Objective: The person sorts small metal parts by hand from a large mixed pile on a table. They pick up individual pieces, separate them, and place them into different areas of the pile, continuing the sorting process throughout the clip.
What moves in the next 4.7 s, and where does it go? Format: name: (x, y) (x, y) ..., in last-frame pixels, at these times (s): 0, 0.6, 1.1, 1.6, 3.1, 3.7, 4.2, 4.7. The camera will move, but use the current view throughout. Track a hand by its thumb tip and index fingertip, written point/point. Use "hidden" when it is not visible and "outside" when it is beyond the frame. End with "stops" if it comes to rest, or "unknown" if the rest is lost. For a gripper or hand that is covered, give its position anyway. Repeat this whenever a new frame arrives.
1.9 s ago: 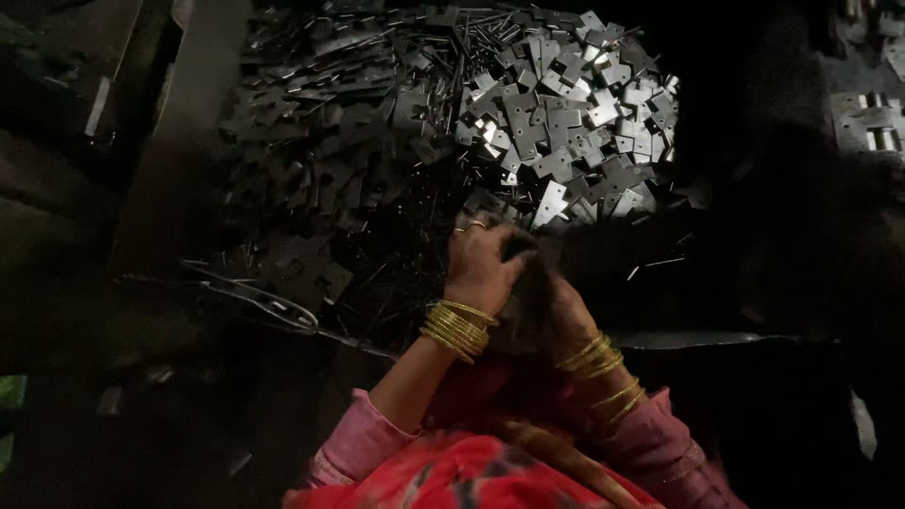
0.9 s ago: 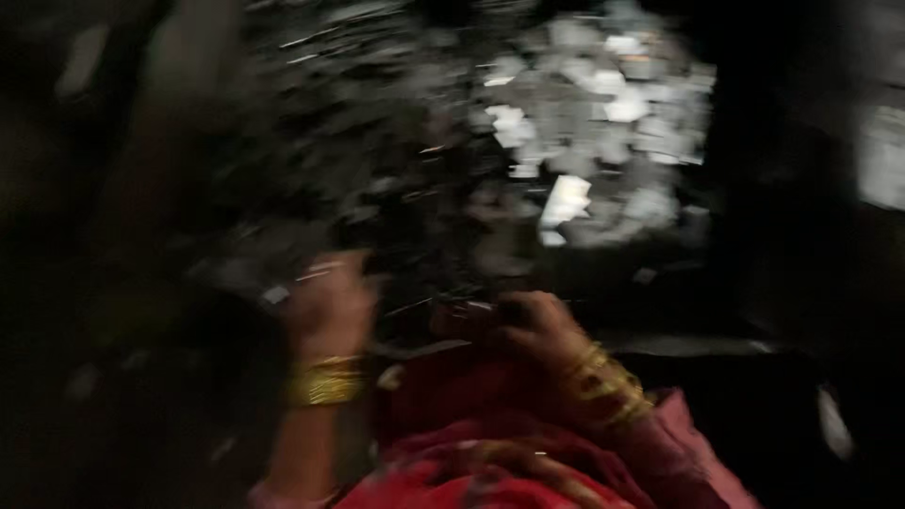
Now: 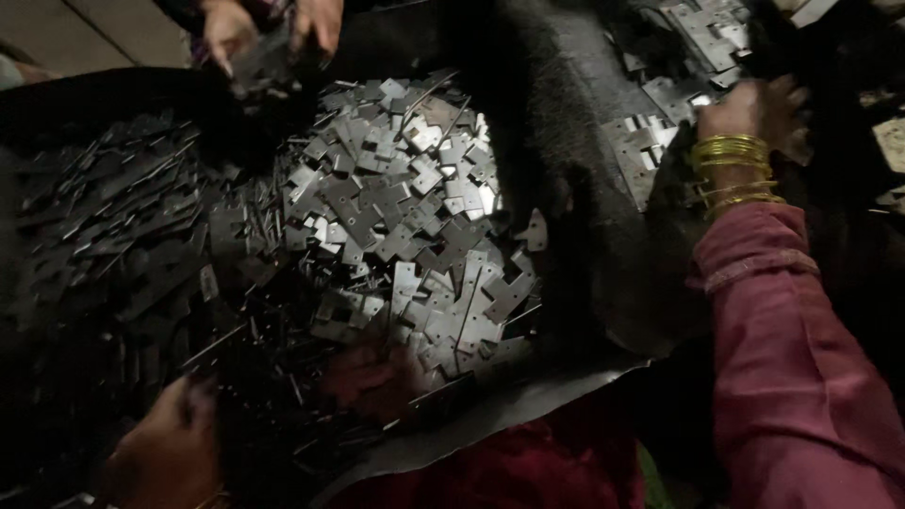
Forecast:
steel hinge: hidden (411, 356) (296, 281) (500, 308) (398, 381) (439, 377) (606, 215) hidden
left hand: (195, 399)/(179, 392) (366, 458)/(367, 421) (305, 440)/(295, 423) (331, 386)/(323, 377) (397, 409)/(387, 389) (175, 457)/(176, 460) (221, 427)/(202, 427) (379, 430)/(386, 410)
right hand: (713, 90)/(757, 68) (427, 325)/(428, 317) (287, 286)/(294, 272) (508, 284)/(494, 278) (414, 358)/(415, 332) (445, 388)/(444, 364) (595, 225)/(635, 213) (495, 287)/(501, 276)

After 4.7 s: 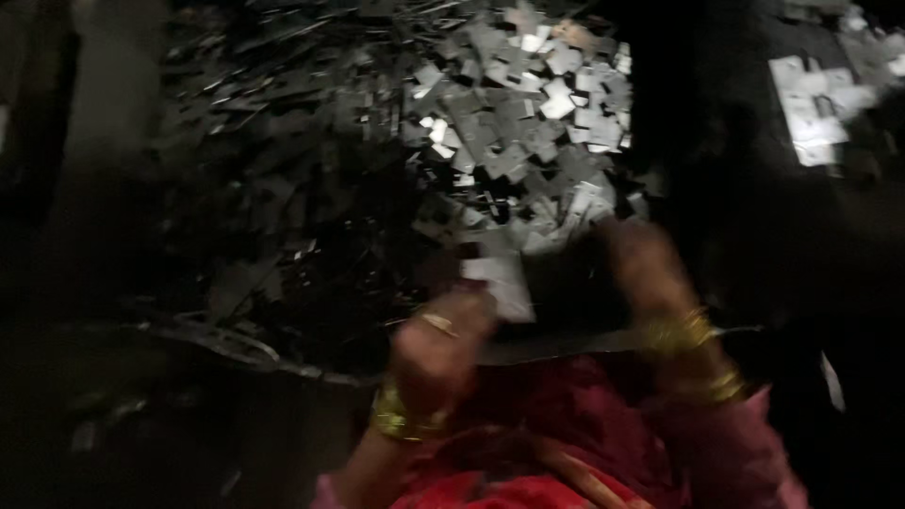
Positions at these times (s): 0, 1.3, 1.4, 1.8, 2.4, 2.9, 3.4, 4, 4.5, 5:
steel hinge: (498, 283) (485, 201) (562, 194) (558, 293) (472, 312) (453, 293) (442, 325) (564, 289) (867, 137) hidden
steel hinge: hidden hidden hidden hidden hidden hidden hidden (259, 280) (312, 265) (481, 294)
left hand: (474, 323)/(485, 306) (414, 319)/(410, 302) (419, 298)/(415, 282) (423, 280)/(410, 262) (463, 302)/(441, 261) (452, 343)/(405, 298) (414, 332)/(418, 301) (274, 298)/(245, 259) (308, 263)/(294, 251) (463, 318)/(434, 293)
right hand: (607, 223)/(612, 215) (479, 214)/(477, 198) (561, 195)/(558, 179) (560, 282)/(551, 271) (485, 291)/(469, 285) (463, 288)/(455, 275) (468, 338)/(454, 311) (582, 310)/(583, 290) (798, 125)/(869, 108) (520, 247)/(510, 238)

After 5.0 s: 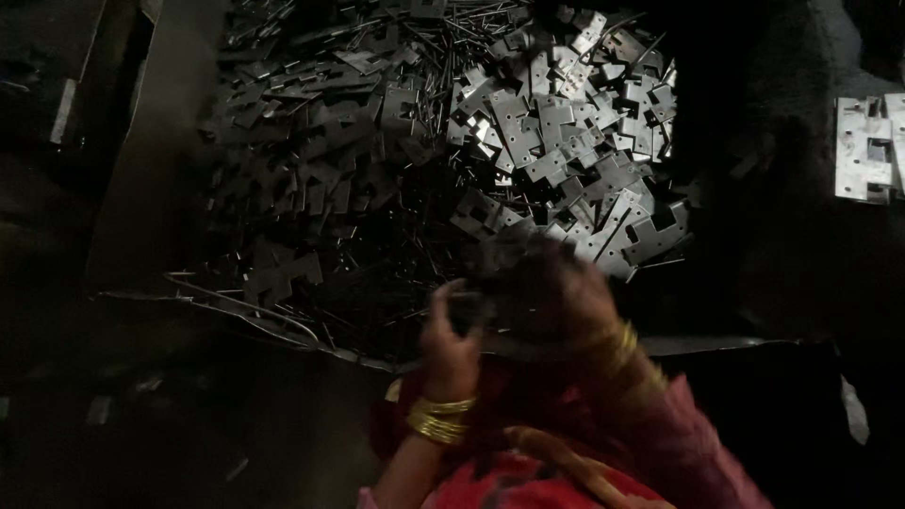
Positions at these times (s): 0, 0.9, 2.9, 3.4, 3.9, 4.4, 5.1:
steel hinge: (509, 290) (740, 229) (634, 273) outside hidden hidden hidden
steel hinge: hidden hidden hidden hidden (553, 278) (435, 244) (598, 285)
thin metal pin: hidden hidden hidden hidden hidden (432, 308) (493, 238)
left hand: (491, 311)/(465, 285) (473, 264)/(455, 245) (284, 289)/(277, 259) (314, 266)/(306, 250) (522, 330)/(519, 313) (418, 318)/(418, 313) (470, 254)/(459, 236)
right hand: (552, 247)/(540, 239) (704, 219)/(701, 218) (649, 288)/(654, 269) (840, 136)/outside (572, 267)/(548, 265) (445, 263)/(447, 252) (602, 256)/(587, 262)

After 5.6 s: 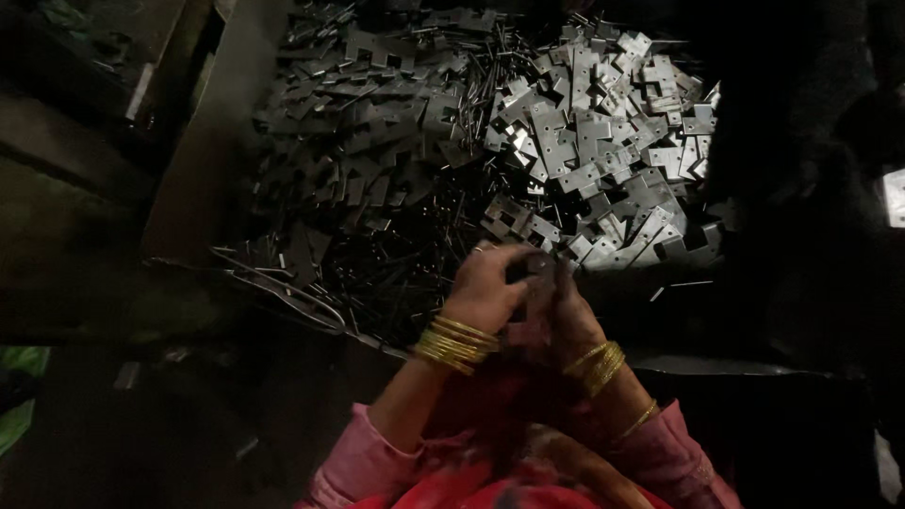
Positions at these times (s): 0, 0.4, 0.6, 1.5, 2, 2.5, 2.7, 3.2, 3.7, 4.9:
steel hinge: (534, 297) (496, 283) (462, 322) (866, 274) outside hidden hidden hidden hidden hidden
steel hinge: hidden hidden hidden hidden hidden (528, 310) (573, 244) (549, 221) (786, 303) (513, 328)
left hand: (535, 287)/(531, 254) (491, 317)/(488, 291) (457, 339)/(463, 320) (315, 235)/(296, 239) (422, 245)/(410, 242) (507, 370)/(522, 337) (492, 356)/(503, 323) (478, 332)/(482, 302) (540, 292)/(522, 278) (480, 340)/(486, 318)
right hand: (552, 272)/(517, 274) (500, 282)/(502, 273) (501, 302)/(498, 262) (840, 269)/(871, 261) (676, 286)/(691, 246) (548, 305)/(535, 295) (552, 240)/(555, 238) (544, 215)/(549, 219) (767, 274)/(752, 269) (532, 337)/(529, 305)

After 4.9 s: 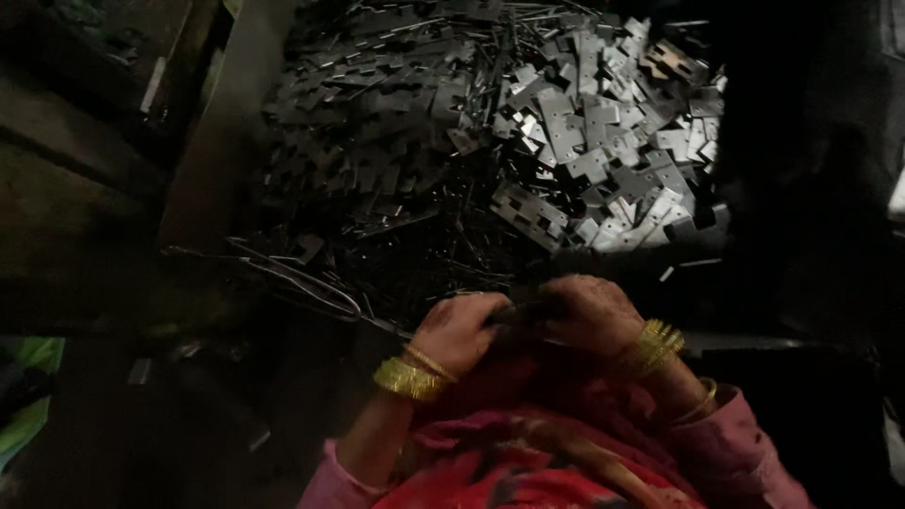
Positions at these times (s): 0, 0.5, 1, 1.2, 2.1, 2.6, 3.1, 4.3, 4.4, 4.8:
steel hinge: (526, 308) (755, 275) outside outside hidden hidden hidden hidden hidden hidden
steel hinge: hidden hidden (448, 234) (552, 268) (500, 278) (746, 253) (608, 309) (528, 285) (525, 297) (612, 278)
left hand: (493, 321)/(498, 301) (393, 214)/(386, 211) (463, 255)/(456, 249) (521, 280)/(516, 259) (427, 279)/(428, 264) (531, 261)/(524, 256) (506, 255)/(503, 231) (499, 305)/(503, 283) (493, 307)/(497, 286) (391, 189)/(364, 185)
right hand: (544, 319)/(541, 287) (755, 288)/(762, 277) (885, 101)/outside (604, 244)/(589, 232) (511, 285)/(513, 283) (762, 224)/(731, 223) (610, 288)/(601, 279) (547, 277)/(565, 237) (544, 310)/(541, 270) (628, 301)/(628, 278)

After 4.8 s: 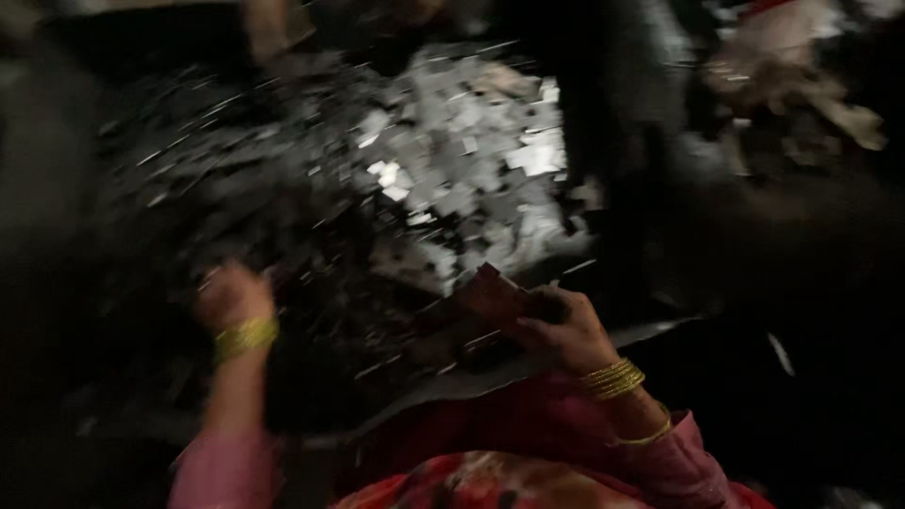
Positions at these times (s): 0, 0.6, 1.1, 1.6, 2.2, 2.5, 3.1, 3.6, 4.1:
steel hinge: (506, 301) (776, 167) hidden hidden hidden hidden hidden hidden hidden
steel hinge: hidden hidden (486, 278) (407, 299) (479, 243) (513, 316) (464, 330) (464, 323) (751, 101)
left hand: (268, 268)/(235, 273) (303, 293)/(298, 300) (442, 387)/(445, 353) (326, 356)/(324, 339) (414, 338)/(416, 332) (425, 346)/(417, 329) (447, 372)/(426, 346) (395, 311)/(394, 296) (293, 279)/(279, 264)
right hand: (525, 320)/(521, 296) (721, 166)/(773, 155) (474, 278)/(465, 260) (425, 342)/(422, 304) (455, 257)/(456, 240) (514, 281)/(511, 279) (464, 316)/(457, 309) (488, 319)/(481, 296) (762, 109)/(817, 130)

